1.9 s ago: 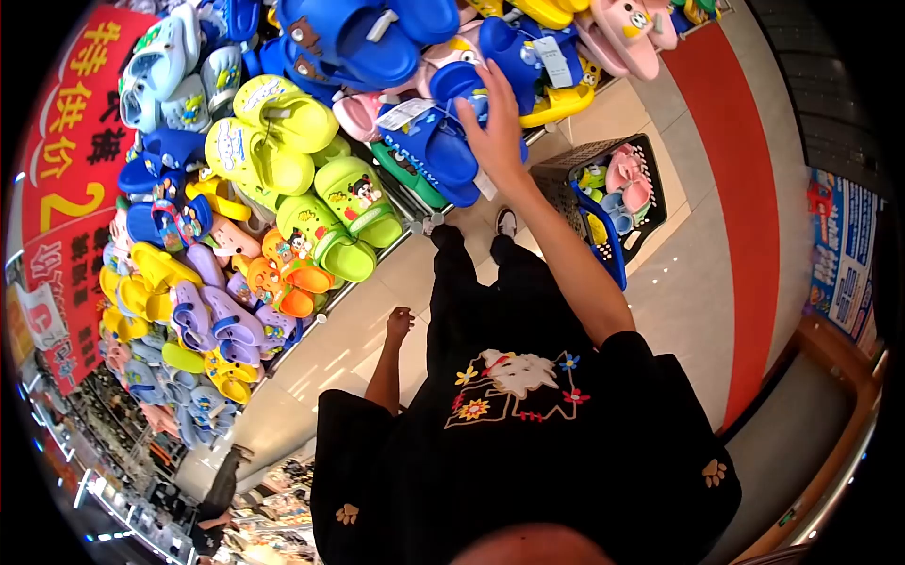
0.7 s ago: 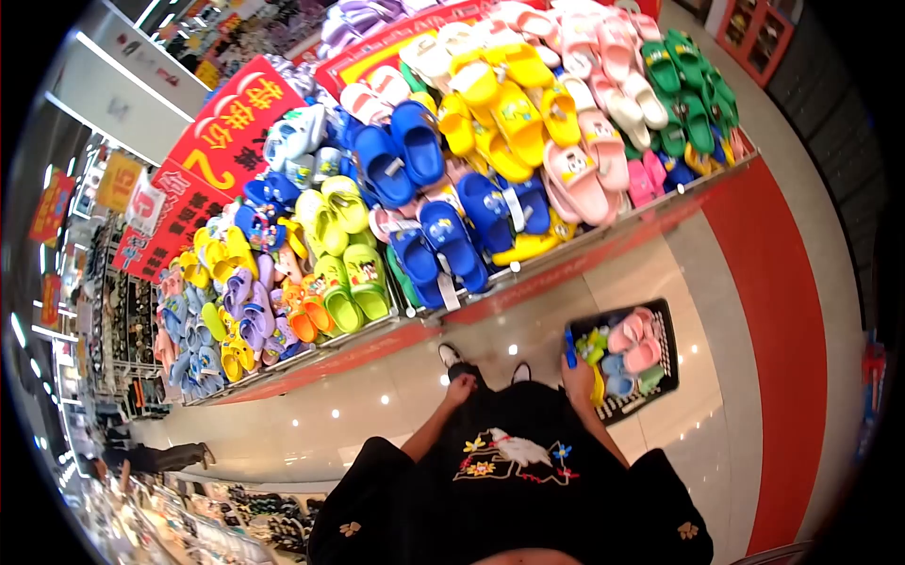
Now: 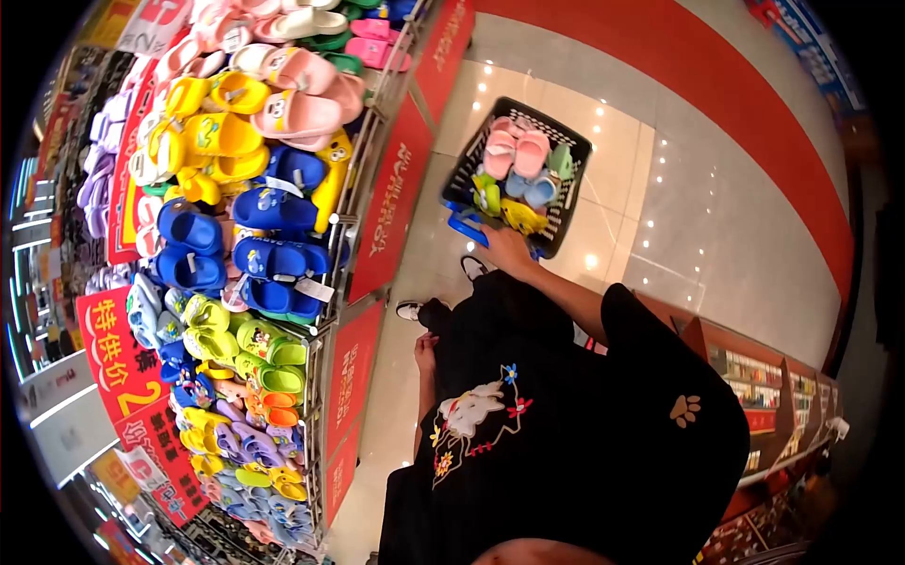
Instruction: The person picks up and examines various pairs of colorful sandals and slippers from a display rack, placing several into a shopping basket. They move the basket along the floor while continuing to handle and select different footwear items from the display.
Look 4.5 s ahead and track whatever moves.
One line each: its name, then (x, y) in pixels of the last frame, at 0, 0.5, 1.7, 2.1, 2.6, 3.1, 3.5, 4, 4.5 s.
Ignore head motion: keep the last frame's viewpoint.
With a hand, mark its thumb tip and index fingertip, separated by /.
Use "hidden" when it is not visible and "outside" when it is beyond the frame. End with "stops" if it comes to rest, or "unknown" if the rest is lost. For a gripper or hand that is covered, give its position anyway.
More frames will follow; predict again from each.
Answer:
pair of pink dinosaur slippers: (515, 151) (515, 151) (515, 151) (506, 157) (404, 96) (213, 218) (206, 261) (200, 245) (233, 126)
left hand: (426, 335)/(430, 331) (428, 339)/(432, 337) (420, 342)/(421, 341) (410, 319)/(413, 313) (308, 255)/(313, 239) (223, 305)/(209, 280) (212, 331)/(210, 319) (205, 314)/(200, 306) (209, 170)/(205, 170)
right hand: (481, 245)/(485, 232) (482, 248)/(487, 240) (524, 170)/(523, 175) (526, 173)/(524, 171) (426, 143)/(427, 135) (211, 285)/(216, 256) (208, 303)/(210, 282) (193, 287)/(197, 252) (237, 117)/(242, 109)

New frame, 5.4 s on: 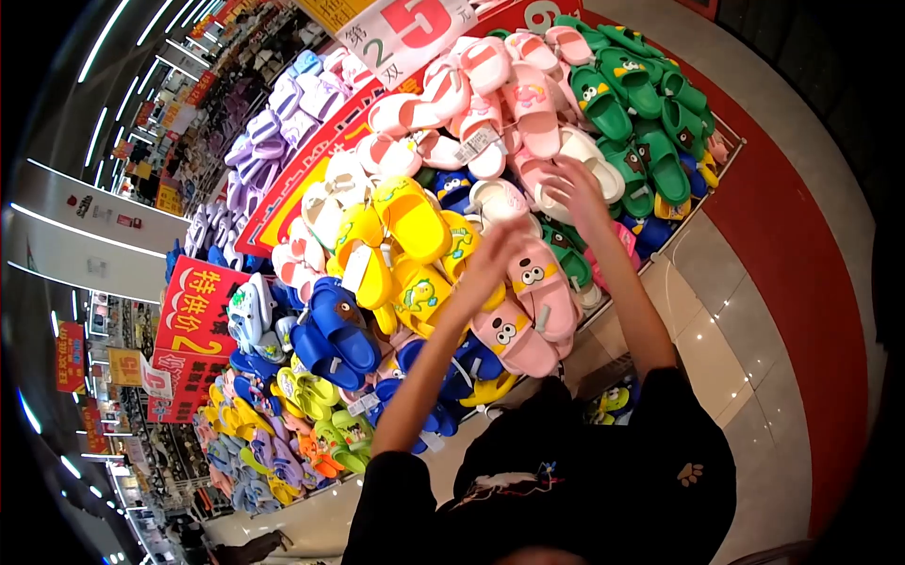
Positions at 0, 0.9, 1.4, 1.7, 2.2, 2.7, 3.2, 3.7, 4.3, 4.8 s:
black shopping basket with blue handle: (611, 395) (611, 395) (634, 421) (638, 421) (655, 408) (673, 388) (669, 390) (654, 407) (603, 458) (574, 474)
left hand: (521, 241)/(526, 224) (486, 445)/(489, 440) (444, 475)/(448, 475) (449, 473)/(452, 472) (489, 460)/(492, 457) (520, 476)/(520, 472) (521, 498)/(519, 493) (497, 516)/(498, 513) (460, 527)/(464, 524) (439, 550)/(444, 547)
right hand: (568, 164)/(557, 160) (570, 457)/(575, 465) (567, 475)/(578, 475) (571, 479)/(583, 478) (601, 469)/(609, 466) (632, 452)/(639, 448) (629, 451)/(641, 442) (614, 460)/(625, 456) (558, 492)/(569, 491) (532, 496)/(544, 496)

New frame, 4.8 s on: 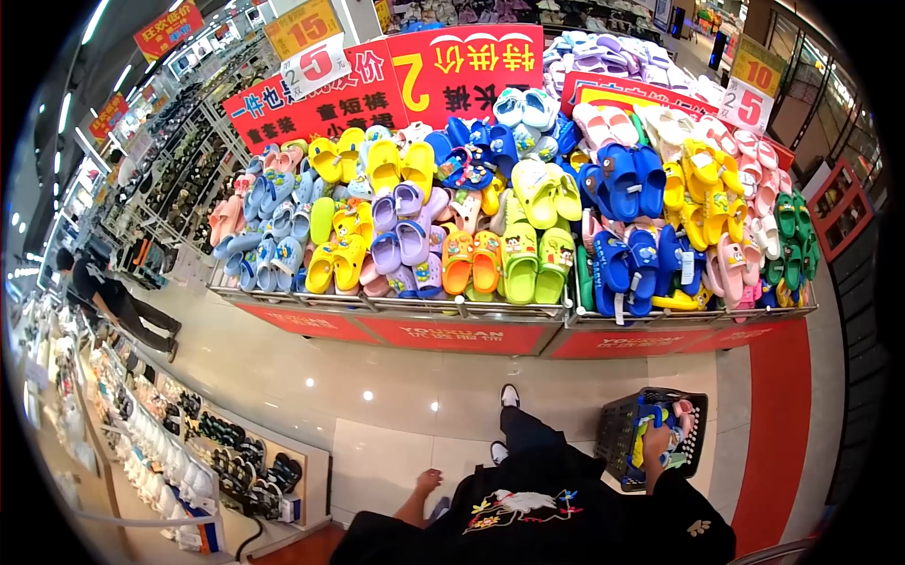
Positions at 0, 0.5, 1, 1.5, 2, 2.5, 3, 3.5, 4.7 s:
black shopping basket with blue handle: (655, 438) (657, 414) (635, 414) (584, 431) stops
pair of lime green clogs with cartoon eyes: (675, 413) (675, 413) (675, 413) (557, 422) (562, 426) (525, 345) (557, 240) (547, 228) (548, 217)
left hand: (439, 470)/(443, 471) (443, 397)/(447, 402) (488, 366)/(488, 371) (465, 375)/(465, 377) (500, 350)/(504, 353) (481, 293)/(496, 295) (522, 242)/(522, 228) (529, 245)/(525, 239) (425, 353)/(429, 357)
right hand: (652, 420)/(656, 428) (629, 419)/(633, 427) (586, 414)/(581, 427) (559, 418)/(562, 430) (588, 420)/(592, 426) (559, 309)/(560, 306) (575, 209)/(584, 210) (561, 212)/(577, 207) (546, 425)/(544, 430)

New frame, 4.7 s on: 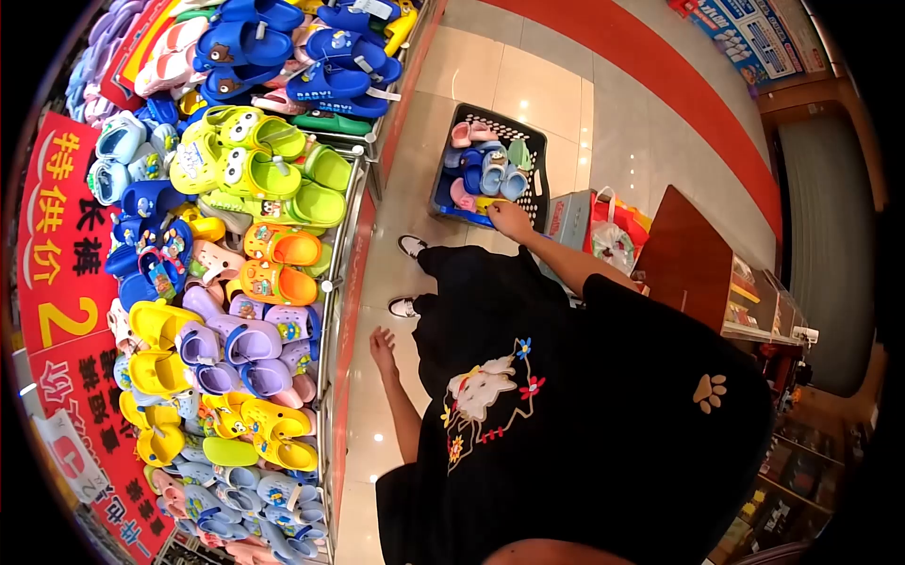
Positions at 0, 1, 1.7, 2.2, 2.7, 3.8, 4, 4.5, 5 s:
pair of light blue clogs: (502, 175) (500, 180) (482, 133) (388, 420) (389, 491) (254, 538) stops
left hand: (378, 331)/(381, 326) (432, 353)/(432, 354) (432, 349)/(427, 347) (371, 460)/(361, 415) (400, 494)/(383, 475) (443, 479)/(446, 474) (427, 485)/(430, 480) (363, 527)/(364, 523) (371, 484)/(374, 480)
right hand: (490, 207)/(492, 210) (489, 194)/(491, 193) (500, 138)/(491, 133) (428, 408)/(406, 421) (415, 510)/(399, 509) (264, 547)/(260, 544) (272, 529)/(272, 526) (402, 478)/(405, 476) (455, 456)/(458, 455)

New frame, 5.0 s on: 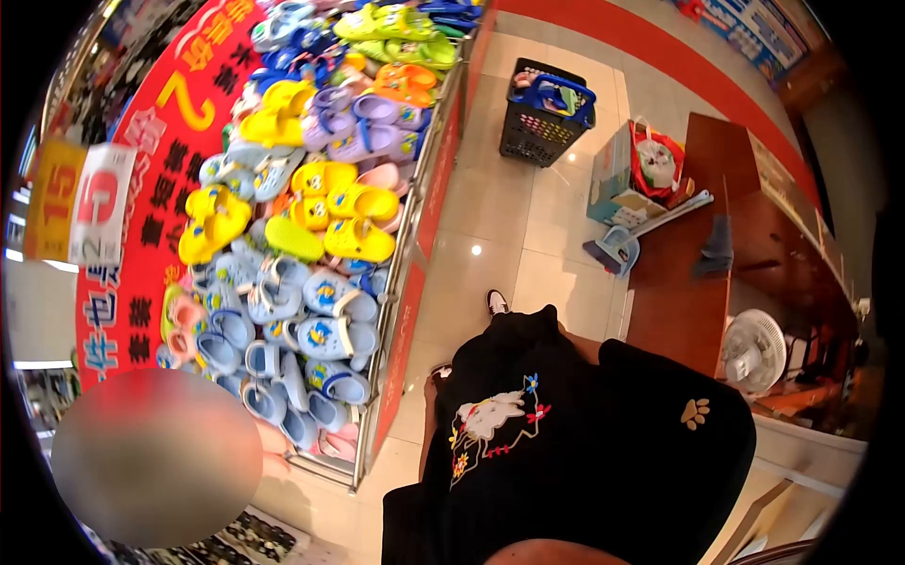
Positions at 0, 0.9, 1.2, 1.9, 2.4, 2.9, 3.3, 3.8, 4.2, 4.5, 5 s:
pair of dark blue bear slippers: (538, 99) (538, 99) (538, 99) (538, 99) (538, 99) (542, 97) (543, 92) (542, 49) outside outside outside
left hand: (435, 372)/(439, 370) (469, 267)/(470, 271) (478, 243)/(474, 250) (462, 196)/(463, 202) (500, 163)/(501, 175) (511, 170)/(514, 183) (515, 152)/(506, 167) (494, 152)/(490, 162) (476, 139)/(474, 144) (468, 142)/(467, 144) unknown
right hand: (539, 320)/(542, 323) (576, 276)/(573, 280) (583, 263)/(581, 269) (603, 135)/(605, 142) (556, 96)/(556, 97) (540, 97)/(540, 96) (543, 90)/(545, 90) (546, 46)/(545, 45) outside outside (507, 18)/(506, 17)

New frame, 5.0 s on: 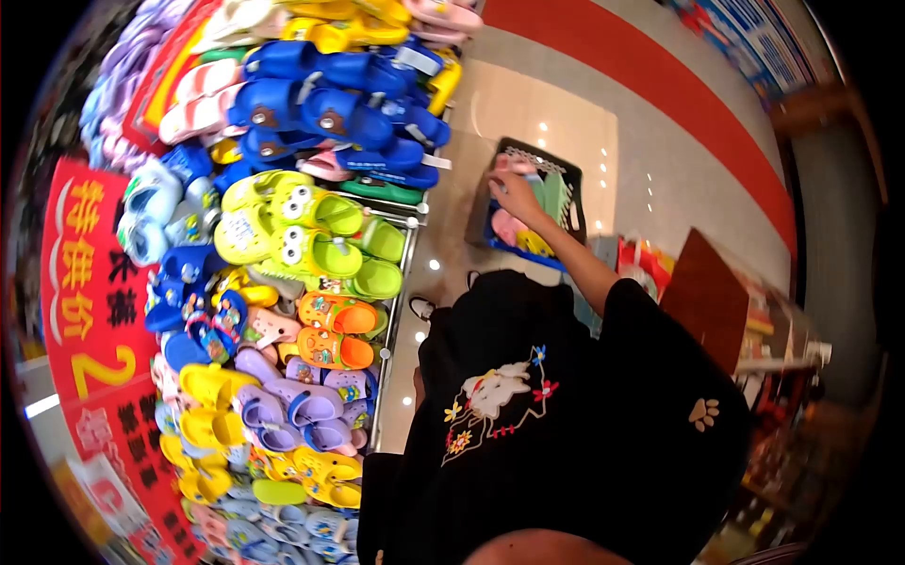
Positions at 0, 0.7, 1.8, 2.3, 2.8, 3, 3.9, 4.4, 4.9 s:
pair of yellow clogs: (533, 243) (533, 243) (535, 233) (508, 180) (464, 473) (485, 492) (396, 513) (346, 508) (306, 489)
right hand: (491, 184)/(489, 176) (553, 239)/(553, 244) (543, 243)/(547, 232) (533, 192)/(530, 176) (465, 435)/(440, 426) (464, 472)/(446, 463) (353, 503)/(364, 501) (342, 492)/(349, 487) (321, 480)/(307, 459)

